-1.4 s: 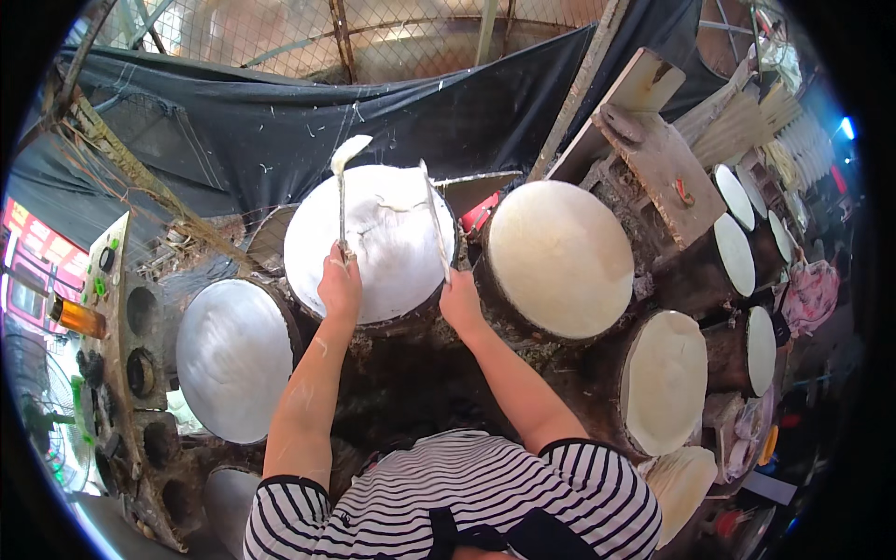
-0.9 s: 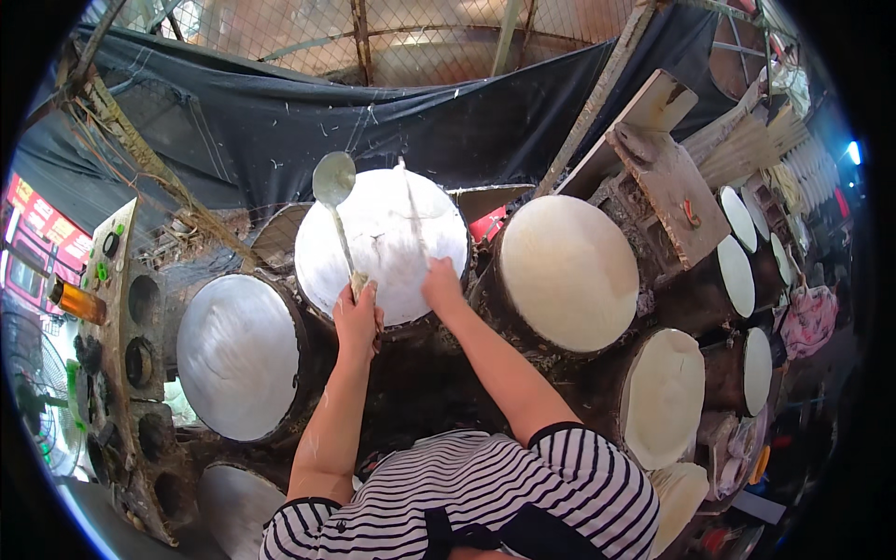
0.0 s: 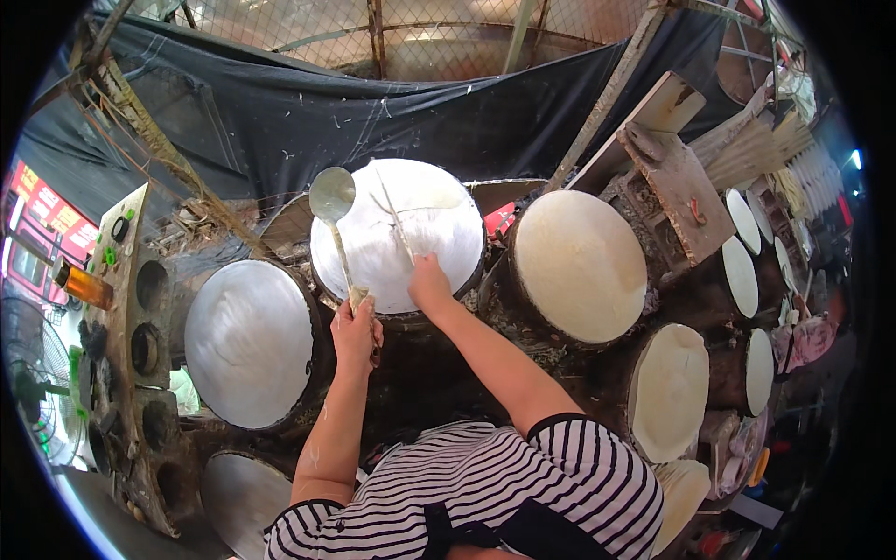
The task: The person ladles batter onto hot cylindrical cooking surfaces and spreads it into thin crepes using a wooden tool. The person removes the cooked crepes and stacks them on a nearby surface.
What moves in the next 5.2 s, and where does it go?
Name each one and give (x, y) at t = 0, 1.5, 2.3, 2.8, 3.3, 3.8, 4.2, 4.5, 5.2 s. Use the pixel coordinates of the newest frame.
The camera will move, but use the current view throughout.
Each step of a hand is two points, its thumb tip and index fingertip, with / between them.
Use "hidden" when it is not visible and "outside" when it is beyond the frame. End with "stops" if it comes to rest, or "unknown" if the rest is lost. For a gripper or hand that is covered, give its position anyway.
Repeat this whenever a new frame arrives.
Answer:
long-handled metal ladle: (342, 255) (314, 291) (293, 309) (295, 345) (299, 357) (277, 377) (297, 364) (310, 362) (355, 349)
long flat wooden spreader: (396, 224) (390, 201) (392, 237) (377, 225) (397, 266) (365, 330) (388, 334) (353, 332) (421, 332)
left hand: (371, 298)/(373, 305) (350, 327)/(355, 328) (328, 342)/(334, 342) (339, 378)/(345, 377) (335, 393)/(340, 392) (310, 416)/(317, 416) (326, 406)/(331, 407) (338, 404)/(342, 405) (379, 390)/(385, 391)
right hand: (417, 275)/(416, 265) (430, 228)/(424, 224) (444, 227)/(435, 229) (427, 204)/(412, 209) (459, 294)/(463, 288) (366, 359)/(358, 368) (390, 356)/(380, 371) (362, 351)/(363, 366) (427, 338)/(426, 362)

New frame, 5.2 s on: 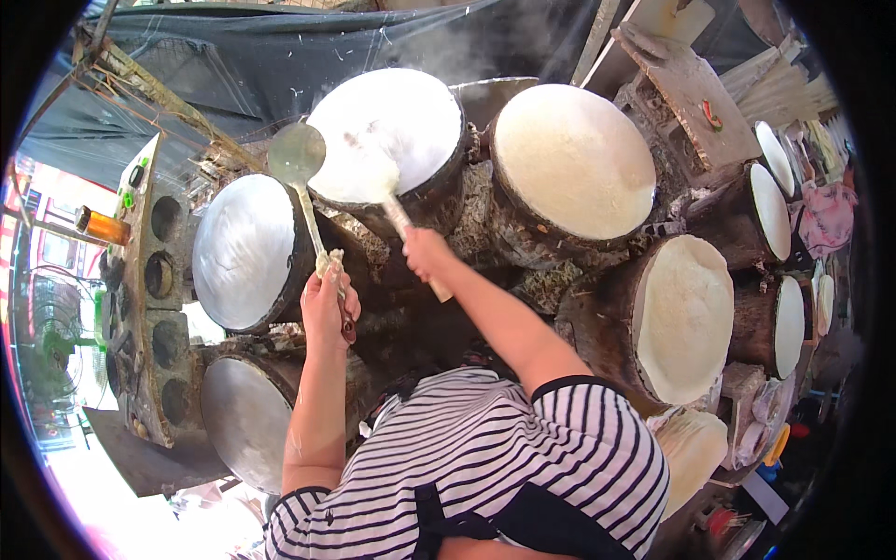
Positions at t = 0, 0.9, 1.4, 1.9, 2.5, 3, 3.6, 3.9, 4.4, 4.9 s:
long-handled metal ladle: (309, 221) (344, 197) (331, 192) (307, 184) (311, 185) (327, 174) (307, 174) (306, 187) (334, 154) (312, 182)
long flat wooden spreader: (402, 224) (420, 209) (435, 180) (440, 112) (441, 131) (430, 128) (431, 132) (405, 142) (429, 175) (341, 172)
left hand: (332, 264)/(341, 266) (363, 236)/(370, 243) (348, 233)/(354, 241) (321, 226)/(327, 233) (321, 226)/(327, 231) (337, 213)/(341, 224) (322, 212)/(328, 221) (323, 220)/(329, 229) (344, 193)/(333, 184) (310, 192)/(322, 194)
right hand: (407, 230)/(409, 256) (446, 226)/(452, 252) (466, 208)/(477, 216) (472, 153)/(463, 128) (459, 173)/(459, 146) (455, 170)/(450, 148) (454, 184)/(448, 157) (444, 177)/(431, 154) (437, 220)/(445, 196) (365, 216)/(364, 204)

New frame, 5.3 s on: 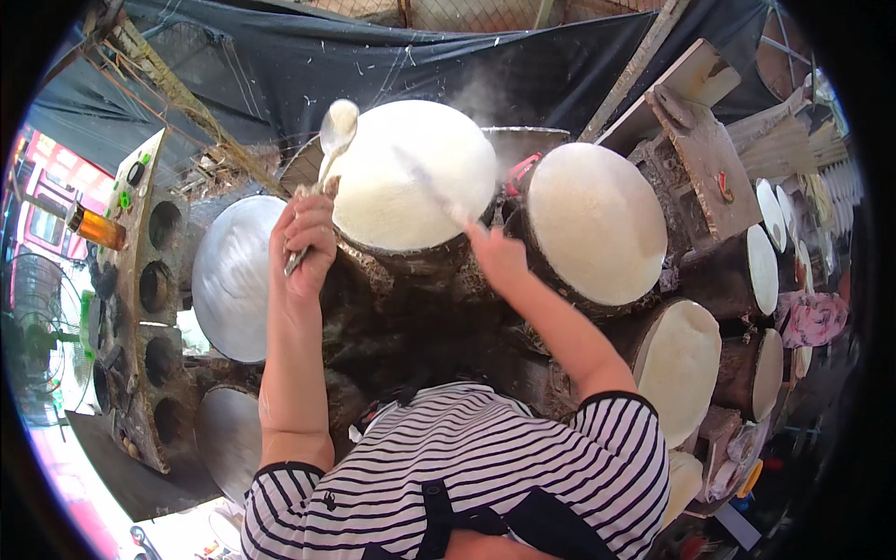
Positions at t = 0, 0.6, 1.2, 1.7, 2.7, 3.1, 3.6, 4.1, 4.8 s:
long-handled metal ladle: (325, 168) (373, 147) (370, 175) (328, 172) outside outside outside outside outside
long flat wooden spreader: (445, 203) (474, 174) (415, 189) (441, 173) (431, 164) (352, 244) (342, 448) outside (377, 556)
thin round cooked crepe: (678, 372) (678, 372) (678, 372) (678, 372) (678, 372) (678, 372) (678, 372) (678, 372) (748, 374)
left hand: (297, 194)/(326, 182) (377, 172)/(382, 179) (395, 208)/(395, 219) (301, 202)/(306, 208) outside outside outside outside (382, 551)/(383, 549)
right hand: (485, 246)/(472, 223) (495, 222)/(494, 200) (429, 219)/(427, 202) (456, 203)/(450, 187) (454, 197)/(450, 184) (362, 266)/(357, 251) (334, 524)/(333, 516) (455, 496)/(454, 489) (740, 412)/(735, 408)

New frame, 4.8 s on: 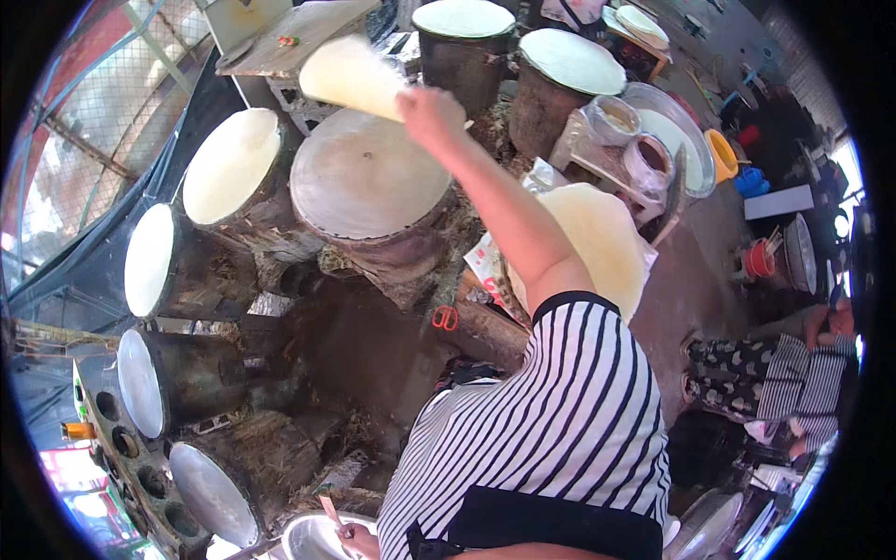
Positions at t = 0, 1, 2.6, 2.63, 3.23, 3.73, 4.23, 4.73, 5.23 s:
long-handled metal ladle: (333, 540) (348, 546) (363, 539) (361, 539) (369, 538) (365, 535) (379, 538) (359, 519) outside
long flat wooden spreader: (337, 525) (347, 531) (369, 534) (368, 533) (381, 520) (350, 526) (319, 532) (317, 528) (277, 555)
thin round cooked crepe: (356, 80) (579, 250) (511, 220) (511, 220) hidden hidden hidden hidden hidden
left hand: (336, 517)/(339, 516) (356, 531)/(351, 531) (362, 539)/(361, 534) (361, 538)/(360, 533) (375, 535)/(379, 529) (363, 522)/(366, 516) (370, 524)/(375, 518) (356, 506)/(356, 504) outside/(334, 558)
right hand: (401, 98)/(410, 104) (627, 280)/(624, 280) (384, 263)/(379, 268) (384, 263)/(379, 268) (338, 335)/(344, 338) (342, 510)/(347, 506) (296, 522)/(296, 517) (297, 515)/(299, 512) (252, 536)/(255, 535)

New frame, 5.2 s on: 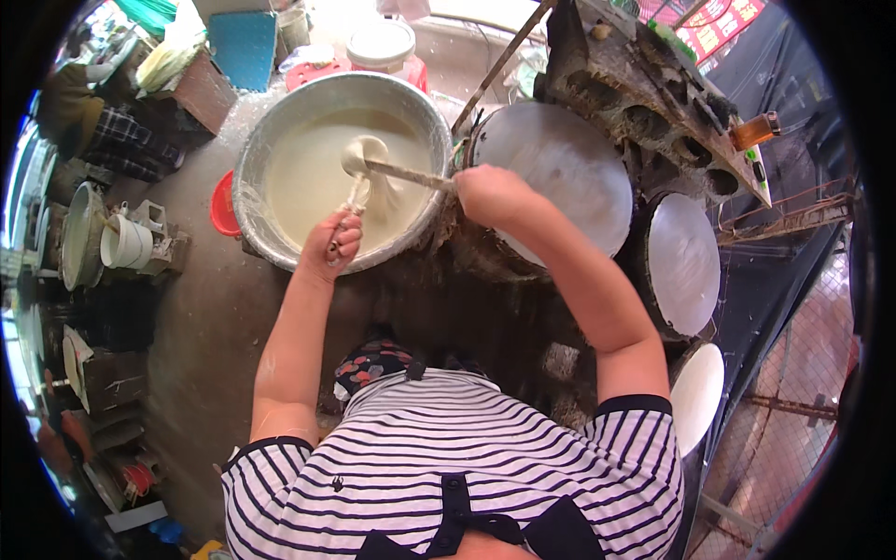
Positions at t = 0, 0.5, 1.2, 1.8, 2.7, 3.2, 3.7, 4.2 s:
long-handled metal ladle: (354, 193) (292, 191) (698, 244) (757, 292) (706, 291) (700, 271) (706, 246) (709, 248)
long flat wooden spreader: (427, 181) (452, 128) (683, 322) (665, 365) (684, 345) (680, 332) (693, 306) (699, 307)
left hand: (348, 210)/(351, 217) (281, 215)/(287, 224) (671, 250)/(670, 264) (753, 284)/(749, 288) (684, 305)/(679, 296) (678, 277)/(680, 266) (678, 262)/(684, 249) (690, 275)/(684, 274)
right hand: (473, 199)/(471, 196) (532, 158)/(510, 135) (658, 344)/(657, 337) (643, 386)/(653, 380) (661, 359)/(659, 354) (660, 342)/(664, 339) (667, 327)/(672, 322) (679, 322)/(680, 317)

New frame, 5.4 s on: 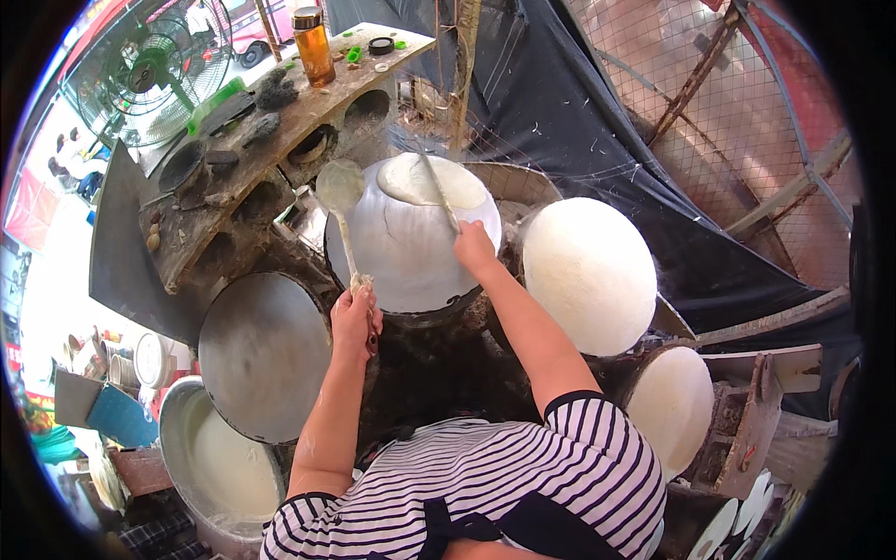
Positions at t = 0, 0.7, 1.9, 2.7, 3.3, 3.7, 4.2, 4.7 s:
long-handled metal ladle: (347, 248) (327, 256) (304, 293) (293, 334) (289, 337) (292, 343) (316, 336) (348, 339)
long flat wooden spreader: (445, 206) (423, 220) (402, 200) (403, 228) (360, 296) (361, 338) (369, 335) (409, 345)
left hand: (366, 286)/(371, 293) (349, 294)/(355, 298) (327, 332)/(336, 336) (321, 372)/(332, 378) (305, 381)/(314, 384) (302, 384)/(310, 387) (321, 377)/(329, 384) (355, 376)/(362, 383)
right hand: (458, 239)/(455, 233) (448, 249)/(443, 243) (455, 211)/(446, 209) (466, 205)/(461, 208) (374, 326)/(372, 336) (366, 349)/(359, 363) (377, 351)/(373, 365) (416, 351)/(411, 370)

